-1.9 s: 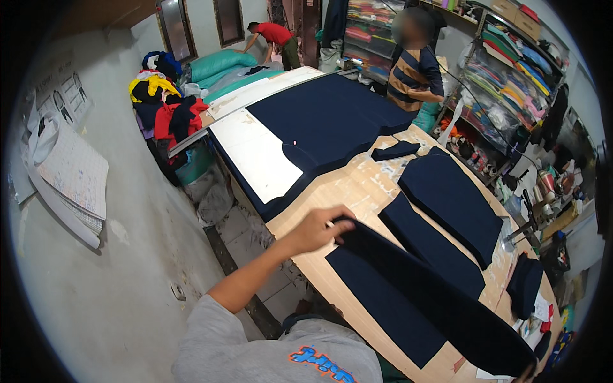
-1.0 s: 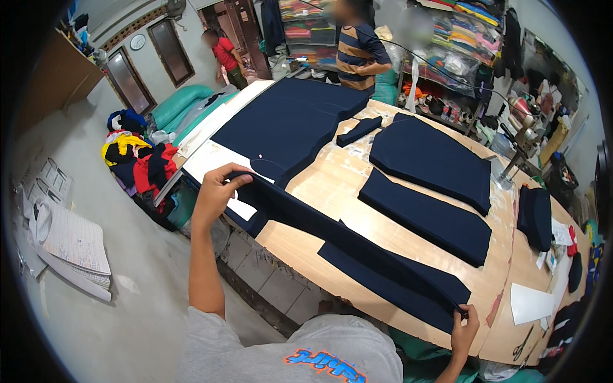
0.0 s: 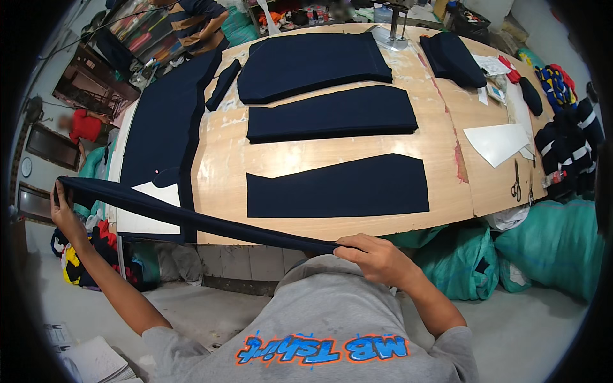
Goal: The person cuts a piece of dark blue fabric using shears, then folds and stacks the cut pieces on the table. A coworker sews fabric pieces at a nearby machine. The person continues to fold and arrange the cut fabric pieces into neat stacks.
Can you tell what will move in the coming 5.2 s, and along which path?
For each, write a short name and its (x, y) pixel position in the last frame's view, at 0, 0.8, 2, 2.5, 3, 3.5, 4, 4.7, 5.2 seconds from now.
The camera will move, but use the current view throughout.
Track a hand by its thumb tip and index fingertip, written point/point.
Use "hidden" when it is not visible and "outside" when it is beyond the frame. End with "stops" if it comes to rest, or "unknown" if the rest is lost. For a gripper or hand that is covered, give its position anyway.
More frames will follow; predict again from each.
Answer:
navy fabric sleeve piece: (192, 220) (177, 222) (166, 205) (154, 237) (151, 251) (148, 261) (156, 257) (263, 205) (341, 228)
left hand: (59, 185)/(61, 179) (23, 195)/(24, 184) (40, 199)/(43, 190) (54, 217)/(57, 212) (60, 239)/(62, 233) (56, 249)/(58, 243) (63, 249)/(65, 245) (136, 218)/(137, 215) (213, 234)/(217, 228)
right hand: (355, 258)/(338, 252) (333, 257)/(332, 250) (361, 222)/(358, 215) (326, 255)/(313, 243) (313, 260)/(305, 249) (307, 263)/(302, 255) (310, 250)/(311, 243) (415, 194)/(411, 186) (460, 217)/(460, 210)

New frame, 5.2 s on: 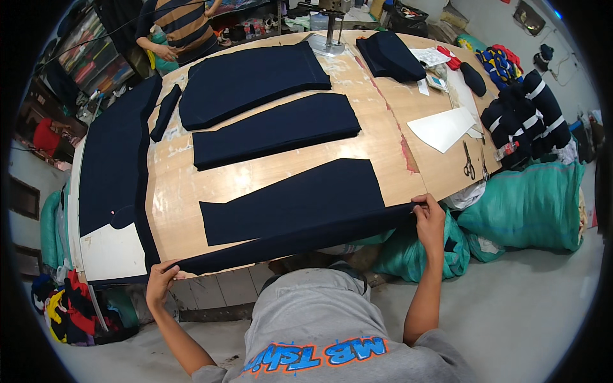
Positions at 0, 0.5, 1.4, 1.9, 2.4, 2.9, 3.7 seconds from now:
navy fabric sleeve piece: (302, 241) (288, 181) (289, 204) (284, 202) (289, 209) stops
left hand: (178, 269)/(181, 262) (160, 224)/(172, 220) (210, 235)/(210, 235) (204, 224)/(207, 226) (212, 234)/(211, 235) (212, 238)/(208, 239) (208, 230)/(204, 235)
right hand: (417, 207)/(416, 201) (407, 176)/(405, 170) (379, 191)/(380, 196) (382, 180)/(383, 178) (386, 200)/(388, 198) (383, 193)/(384, 196) (376, 188)/(383, 190)

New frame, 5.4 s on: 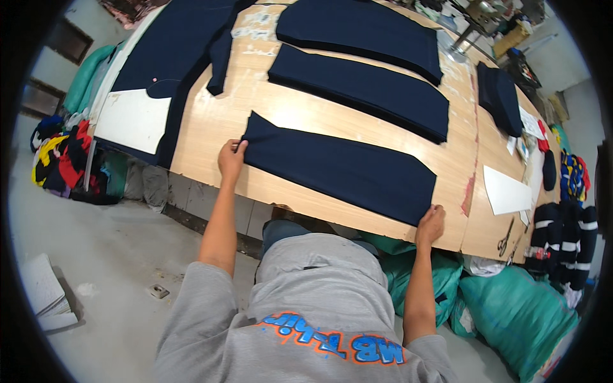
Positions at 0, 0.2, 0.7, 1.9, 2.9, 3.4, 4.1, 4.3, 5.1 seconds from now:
left hand: (245, 142)/(238, 144) (254, 138)/(241, 145) (250, 133)/(245, 138) (251, 129)/(248, 123) (286, 179)/(289, 160) (286, 151)/(284, 136) (279, 153)/(276, 135) (261, 148)/(255, 133) (286, 83)/(284, 91)
right hand: (431, 205)/(433, 208) (415, 197)/(422, 189) (401, 192)/(411, 178) unknown

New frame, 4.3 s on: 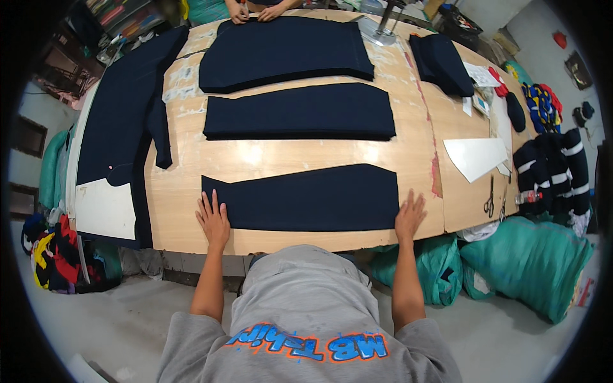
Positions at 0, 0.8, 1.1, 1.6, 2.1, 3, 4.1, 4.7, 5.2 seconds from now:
navy fabric sleeve piece: (302, 110) (302, 110) (302, 110) (294, 113) (299, 110) (292, 52) (147, 148) (115, 158) (78, 285)
left hand: (223, 205)/(213, 191) (224, 134)/(226, 142) (222, 133)/(223, 139) (218, 129)/(216, 133) (210, 119)/(215, 106) (154, 19)/(158, 12) unknown
right hand: (405, 203)/(413, 190) (315, 135)/(314, 125) (300, 140)/(299, 129) (302, 136)/(301, 129) (308, 138)/(310, 121) (402, 117)/(400, 101) (388, 276)/(372, 266) (391, 245)/(383, 243) (298, 256)/(297, 248)

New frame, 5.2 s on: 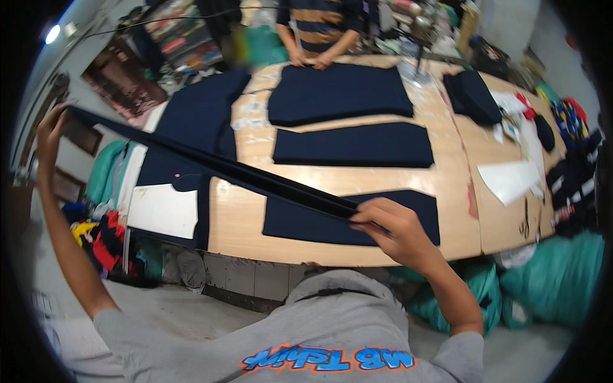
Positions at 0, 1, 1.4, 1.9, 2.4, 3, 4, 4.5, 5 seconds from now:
navy fabric sleeve piece: (220, 169) (242, 187) (242, 186) (242, 185) (299, 211) (333, 212) (359, 215) stops
left hand: (64, 113)/(67, 105) (103, 101)/(107, 90) (104, 93)/(109, 81) (99, 92)/(104, 80) (154, 154)/(155, 150) (214, 177)/(214, 177) (272, 214)/(267, 212) (275, 218)/(272, 216) (273, 218)/(271, 215)
right hand: (360, 226)/(360, 218) (375, 255)/(376, 249) (373, 262)/(376, 257) (375, 258)/(380, 248) (420, 253)/(422, 246) (455, 230)/(451, 225) (443, 226)/(449, 221) (442, 235)/(450, 231) (441, 238)/(449, 231)

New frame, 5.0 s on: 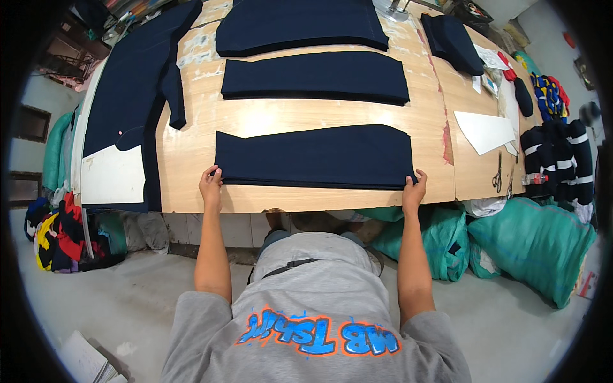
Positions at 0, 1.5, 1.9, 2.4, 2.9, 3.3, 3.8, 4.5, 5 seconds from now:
left hand: (220, 169)/(217, 166) (220, 175)/(218, 169) (217, 175)/(216, 170) (242, 170)/(240, 161) (332, 175)/(329, 155) (332, 177)/(328, 157) (310, 190)/(313, 177) (270, 181)/(266, 164) (294, 193)/(298, 182)
right hand: (409, 177)/(418, 170) (412, 180)/(419, 171) (412, 174)/(420, 165) (410, 184)/(417, 173) (342, 151)/(352, 134) (387, 171)/(398, 157) (407, 172)/(405, 153) (416, 193)/(409, 178) (308, 188)/(302, 168)

